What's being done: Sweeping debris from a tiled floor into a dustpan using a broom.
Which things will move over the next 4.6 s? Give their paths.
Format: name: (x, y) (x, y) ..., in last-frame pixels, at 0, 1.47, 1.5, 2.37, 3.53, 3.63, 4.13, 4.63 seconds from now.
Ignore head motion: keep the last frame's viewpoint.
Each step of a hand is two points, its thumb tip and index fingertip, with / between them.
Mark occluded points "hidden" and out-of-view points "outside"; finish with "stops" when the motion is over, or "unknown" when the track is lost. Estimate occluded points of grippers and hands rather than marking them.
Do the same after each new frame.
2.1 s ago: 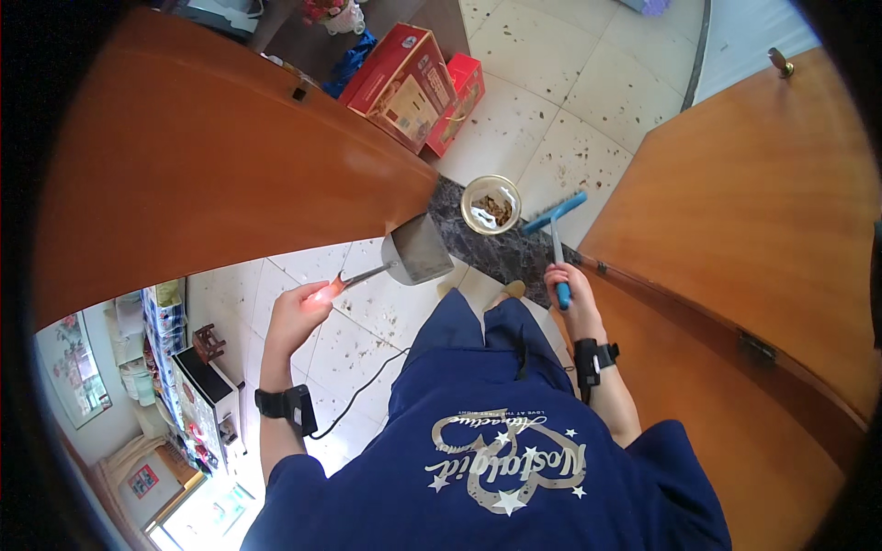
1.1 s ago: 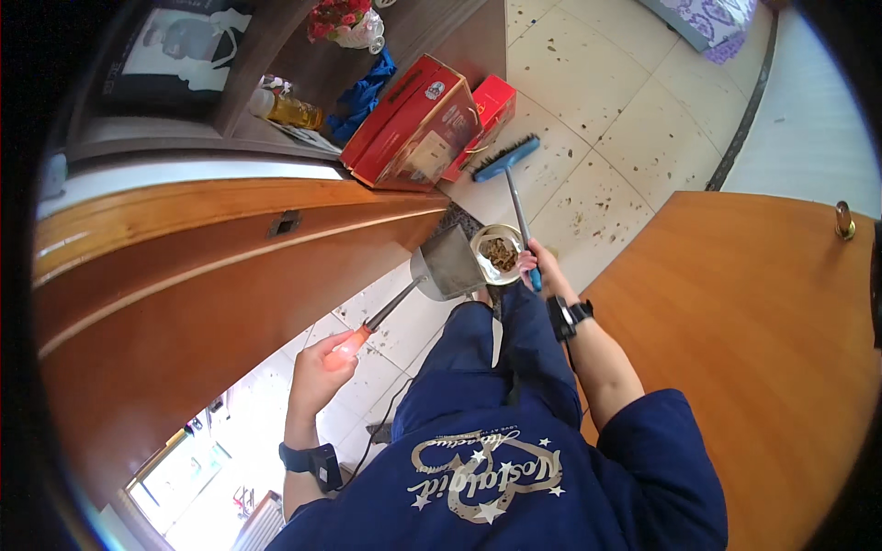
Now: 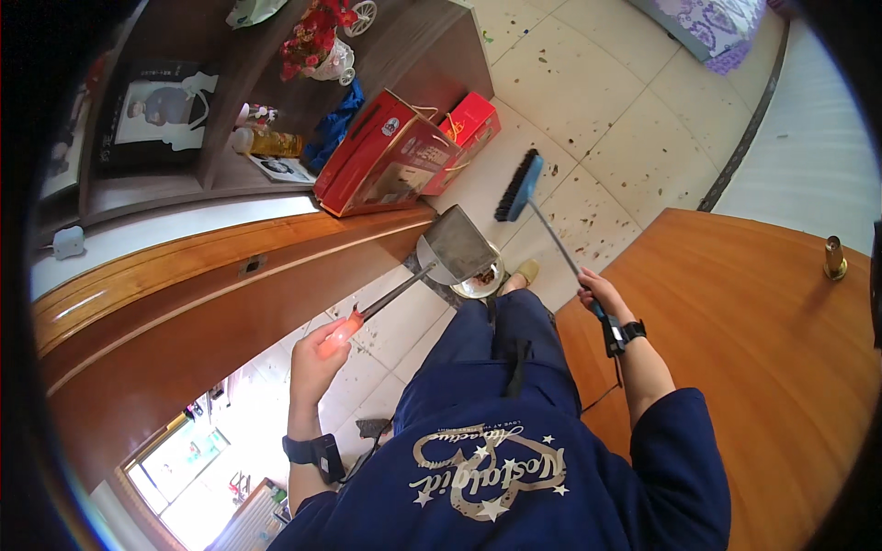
blue broom with metal handle: (525, 190) (552, 161) (547, 163) (602, 189) (640, 100) (628, 63) (641, 22) (629, 30)
metal dustpan with orange grip: (456, 245) (492, 221) (493, 221) (544, 164) (549, 153) stops
left hand: (347, 345)/(343, 323) (381, 306)/(378, 278) (383, 305)/(380, 278) (525, 119)/(520, 119) (552, 128)/(549, 107) (581, 153)/(573, 145) (638, 155)/(638, 165) (631, 156)/(620, 166)
right hand: (581, 277)/(581, 268) (571, 259)/(571, 255) (566, 255)/(566, 250) (587, 316)/(594, 301) (540, 363)/(573, 342) (540, 365)/(575, 341) (572, 351)/(580, 319) (571, 372)/(584, 368)

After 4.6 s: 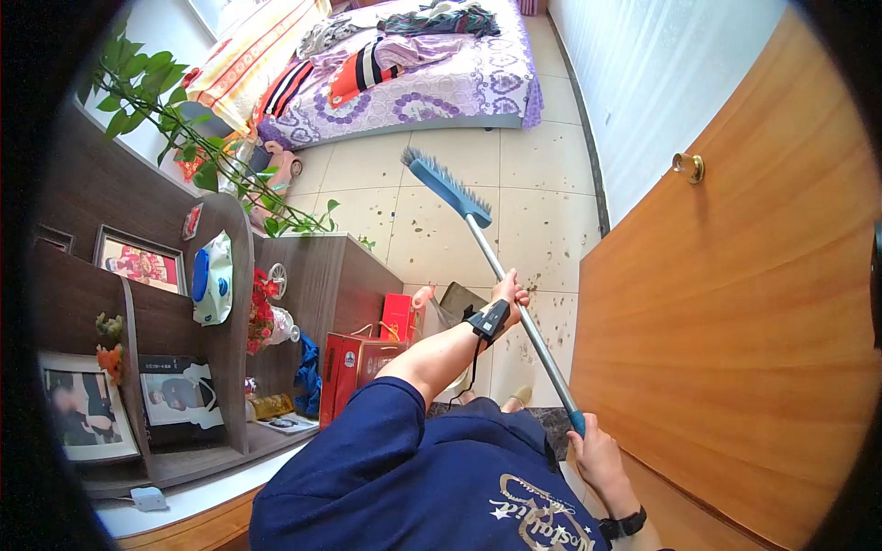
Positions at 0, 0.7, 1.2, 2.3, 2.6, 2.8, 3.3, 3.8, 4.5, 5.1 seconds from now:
blue broom with metal handle: (449, 191) (467, 189) (556, 274) (546, 314) (553, 297) (560, 276) (558, 281) (532, 345) (559, 306) (529, 361)
metal dustpan with orange grip: (460, 302) (460, 302) (460, 302) (475, 300) (481, 306) (492, 309) (513, 345) (504, 384) (499, 397) (500, 396)
left hand: (514, 269)/(512, 282) (518, 269)/(514, 281) (497, 337)/(499, 338) (441, 309)/(429, 291) (457, 313)/(450, 297) (462, 328)/(457, 313) (490, 376)/(486, 360) (488, 410)/(483, 392) (484, 433)/(480, 417) (494, 431)/(491, 419)
right hand: (575, 433)/(583, 423) (572, 430)/(581, 397) (569, 411)/(577, 393) (563, 393)/(566, 378) (578, 387)/(581, 370) (580, 354)/(581, 339) (591, 359)/(590, 342) (583, 415)/(577, 395) (587, 377)/(588, 362) (555, 436)/(557, 426)

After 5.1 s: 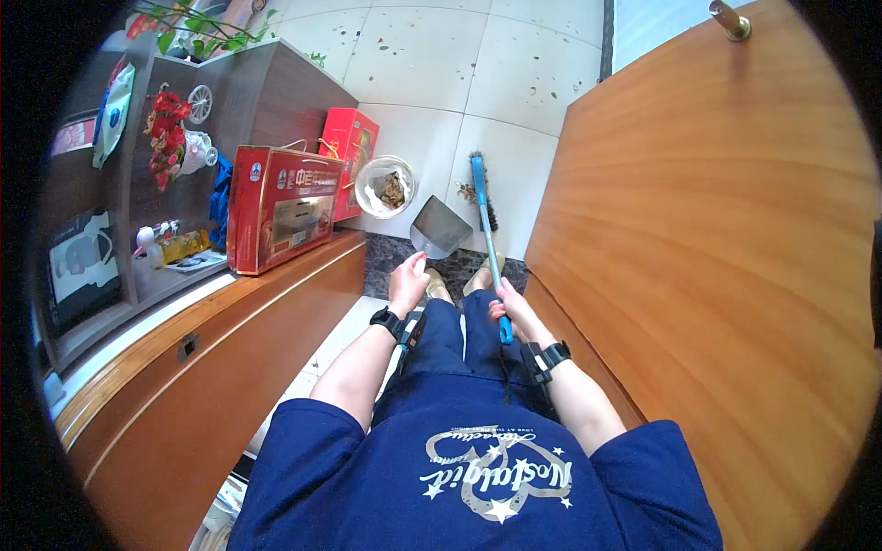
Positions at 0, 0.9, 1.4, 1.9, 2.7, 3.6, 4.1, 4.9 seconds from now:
blue broom with metal handle: (480, 187) (462, 202) (457, 207) (408, 215) (431, 209) (402, 249) (471, 216) (487, 232)
metal dustpan with orange grip: (440, 227) (428, 232) (427, 235) (392, 269) (382, 257) (375, 257) stops
small lined waste bin: (386, 186) (386, 186) (386, 186) (379, 186) (372, 151) stops
left hand: (424, 270)/(422, 254) (417, 272)/(417, 257) (407, 274)/(408, 261) (372, 330)/(365, 312) (361, 309)/(358, 292) (362, 286)/(366, 278) stops
right hand: (499, 290)/(504, 278) (532, 309)/(532, 286) (528, 303)/(523, 280) (494, 291)/(491, 270) (521, 274)/(508, 258) (453, 326)/(454, 310) (487, 311)/(489, 293) (536, 341)/(532, 315)

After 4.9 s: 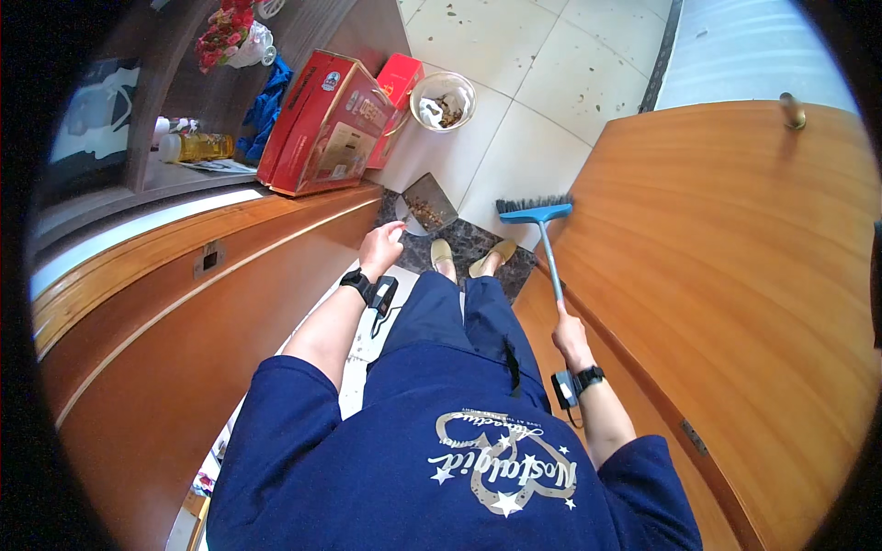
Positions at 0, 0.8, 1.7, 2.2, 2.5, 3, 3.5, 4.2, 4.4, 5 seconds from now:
blue broom with metal handle: (536, 214) (537, 190) (451, 209) (461, 209) (438, 219) (540, 202) (522, 210) (546, 198) (540, 190) (525, 164)
metal dustpan with orange grip: (426, 205) (432, 204) (423, 212) (416, 223) (412, 229) (441, 191) (477, 82) (473, 73) (473, 70) (469, 51)
left hand: (397, 233)/(401, 226) (398, 235)/(403, 226) (392, 251)/(391, 238) (387, 268)/(384, 255) (399, 260)/(402, 267) (389, 298)/(399, 307) (415, 284)/(407, 275) (410, 259)/(392, 242) (402, 260)/(386, 243) (398, 244)/(386, 231)
right hand: (563, 326)/(561, 301) (566, 303)/(570, 278) (530, 308)/(529, 285) (500, 295)/(500, 273) (525, 322)/(522, 298) (566, 310)/(573, 289) (566, 307)/(567, 285) (571, 305)/(570, 289) (569, 305)/(571, 282) (559, 295)/(566, 268)

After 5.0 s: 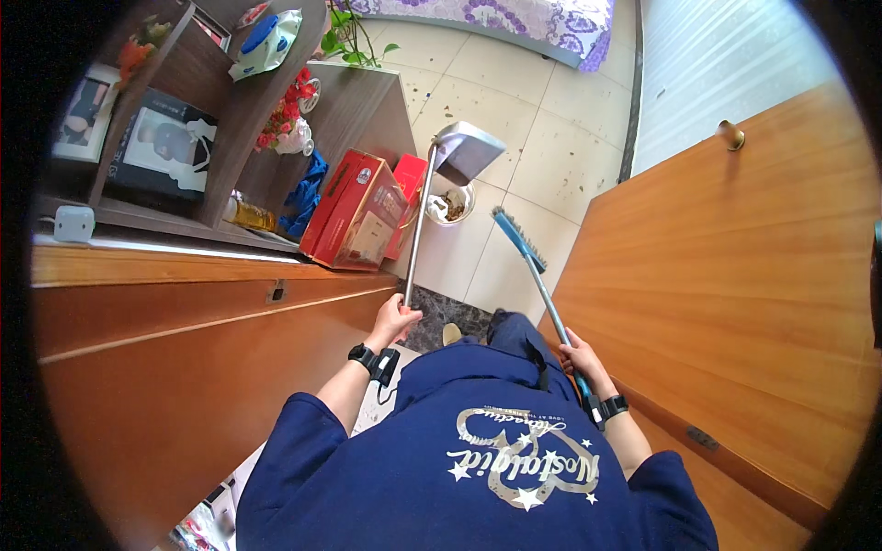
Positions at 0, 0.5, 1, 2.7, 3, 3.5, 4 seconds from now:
blue broom with metal handle: (520, 241) (480, 214) (502, 170) (585, 150) (593, 114) (634, 120) (635, 114)
metal dustpan with orange grip: (467, 152) (505, 80) (527, 39) (558, 37) (574, 51) (586, 61) (590, 59)
small lined waste bin: (446, 202) (455, 189) (463, 169) (463, 145) stops
left hand: (420, 313)/(409, 304) (442, 218)/(448, 226) (463, 157)/(467, 167) (492, 73)/(493, 81) (510, 77)/(509, 83) (526, 78)/(526, 86) (532, 71)/(533, 81)
right hand: (561, 346)/(564, 324) (531, 280)/(524, 269) (543, 220)/(533, 210) (588, 182)/(582, 183) (597, 149)/(596, 151) (624, 140)/(626, 146) (627, 135)/(627, 146)

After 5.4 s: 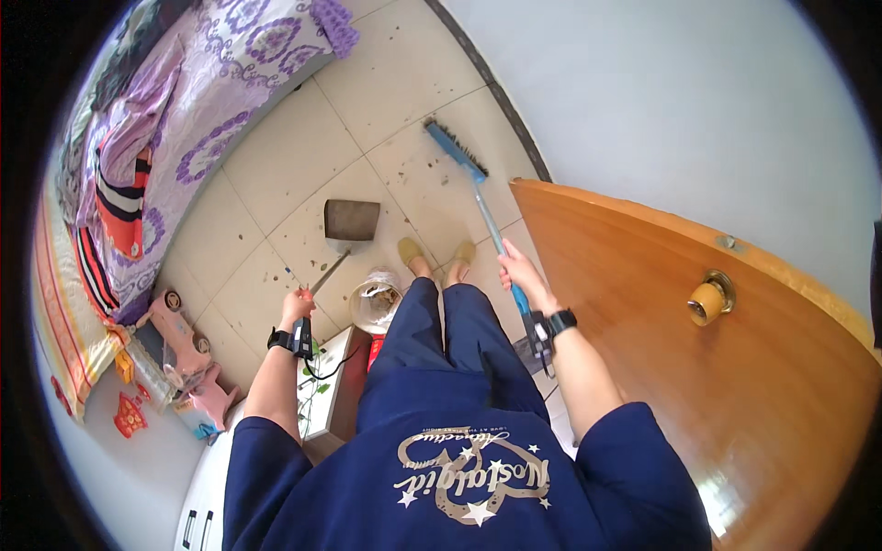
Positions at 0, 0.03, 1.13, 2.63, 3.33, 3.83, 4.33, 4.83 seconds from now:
blue broom with metal handle: (458, 152) (462, 151) (499, 168) (486, 277) (464, 388) (533, 397) (544, 417) (500, 362)
metal dustpan with orange grip: (351, 225) (353, 224) (411, 240) hidden hidden hidden hidden hidden
wooden door with brass knob: (682, 351) (682, 351) (682, 351) (672, 398) (714, 366) (719, 360) (723, 350) (722, 344)
left hand: (312, 297)/(311, 293) (311, 296)/(310, 293) (619, 245)/(649, 199) (548, 327)/(601, 313) (530, 342)/(555, 340) (575, 295)/(598, 293) (579, 288)/(602, 287) (579, 284)/(604, 283)
right hand: (501, 254)/(506, 237) (505, 257)/(509, 239) (531, 288)/(530, 269) (439, 322)/(450, 303) (358, 431)/(367, 421) (361, 450)/(378, 435) (347, 483)/(367, 466) (416, 391)/(423, 379)

